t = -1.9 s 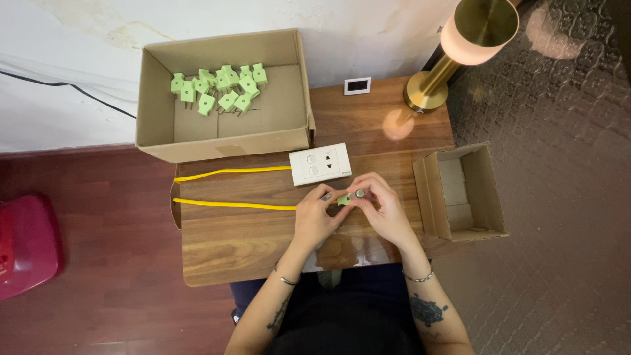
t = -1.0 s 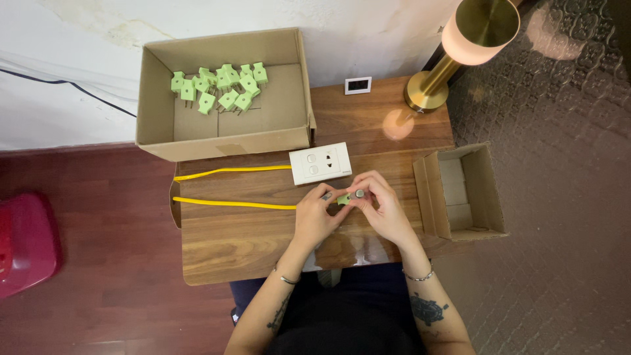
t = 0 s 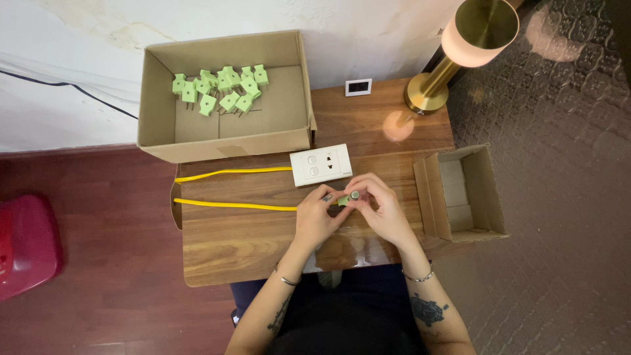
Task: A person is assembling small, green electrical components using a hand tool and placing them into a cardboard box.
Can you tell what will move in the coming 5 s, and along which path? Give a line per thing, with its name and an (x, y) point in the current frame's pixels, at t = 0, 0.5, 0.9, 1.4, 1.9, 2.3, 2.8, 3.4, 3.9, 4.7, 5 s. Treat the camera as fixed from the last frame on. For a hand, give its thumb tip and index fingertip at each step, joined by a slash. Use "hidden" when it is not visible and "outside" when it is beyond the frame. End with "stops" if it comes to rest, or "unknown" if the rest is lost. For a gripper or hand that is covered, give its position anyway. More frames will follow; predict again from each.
clear-handled tester screwdriver: (354, 196) (357, 195) (355, 199) (357, 200) (356, 200) (354, 194) (356, 202) (356, 195) (358, 199) (358, 194) (368, 190)
right hand: (346, 202)/(347, 194) (343, 206)/(346, 187) (345, 205)/(348, 196) (342, 214)/(345, 190) (348, 204)/(347, 196) (347, 206)/(345, 183) (343, 207)/(350, 197) (345, 207)/(347, 182) (345, 206)/(349, 195) (349, 199)/(350, 190) (359, 191)/(362, 183)

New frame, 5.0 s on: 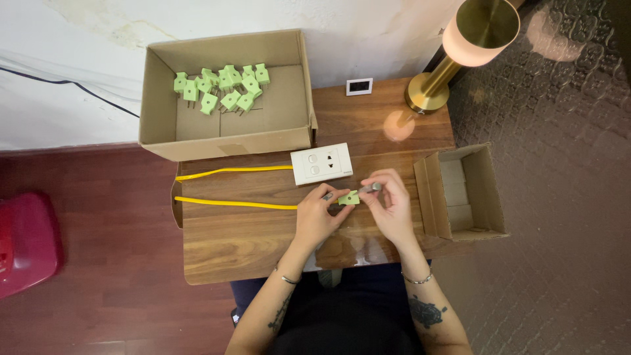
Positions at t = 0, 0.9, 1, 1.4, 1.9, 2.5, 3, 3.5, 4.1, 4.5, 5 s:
clear-handled tester screwdriver: (369, 188) (379, 168) stops
green plug cover: (349, 198) (349, 199) (349, 198) (350, 199) (349, 197) (351, 204) (350, 204) (350, 205) (350, 205) (348, 205) (359, 191)
left hand: (351, 206)/(349, 193) (351, 206)/(350, 193) (351, 205)/(350, 193) (351, 206)/(348, 193) (350, 207)/(347, 193) (349, 215)/(349, 200) (348, 214)/(347, 199) (348, 217)/(348, 202) (346, 216)/(348, 201) (333, 211)/(336, 206) (334, 211)/(337, 209)
right hand: (359, 189)/(362, 182) (377, 181)/(383, 175) (377, 183)/(384, 176) (374, 190)/(375, 182) (374, 193)/(370, 189) (375, 190)/(370, 185) (373, 192)/(368, 188) (375, 192)/(369, 189) (352, 212)/(352, 199) (351, 212)/(352, 198) (361, 199)/(364, 182)

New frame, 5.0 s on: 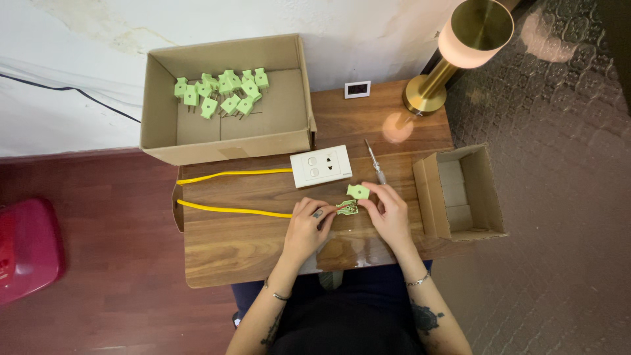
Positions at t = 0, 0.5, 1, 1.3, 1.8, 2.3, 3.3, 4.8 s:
green plug cover: (358, 192) (359, 189) (359, 191) (360, 189) stops
right hand: (359, 200)/(363, 184) (367, 193)/(361, 184) (367, 194)/(361, 189) (366, 194)/(362, 188) (370, 192)/(364, 182) (370, 198)/(356, 189) (369, 201)/(365, 199) (361, 209)/(361, 208)

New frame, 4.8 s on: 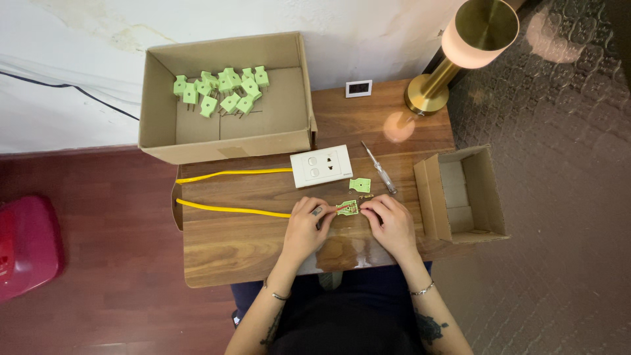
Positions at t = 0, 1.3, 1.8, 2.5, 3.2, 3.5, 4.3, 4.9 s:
left hand: (334, 213)/(335, 212) (334, 213)/(335, 212) (334, 214)/(335, 212) (321, 215)/(318, 212) (322, 192)/(316, 209) (315, 192)/(314, 207) (338, 209)/(331, 211) (348, 216)/(345, 202)

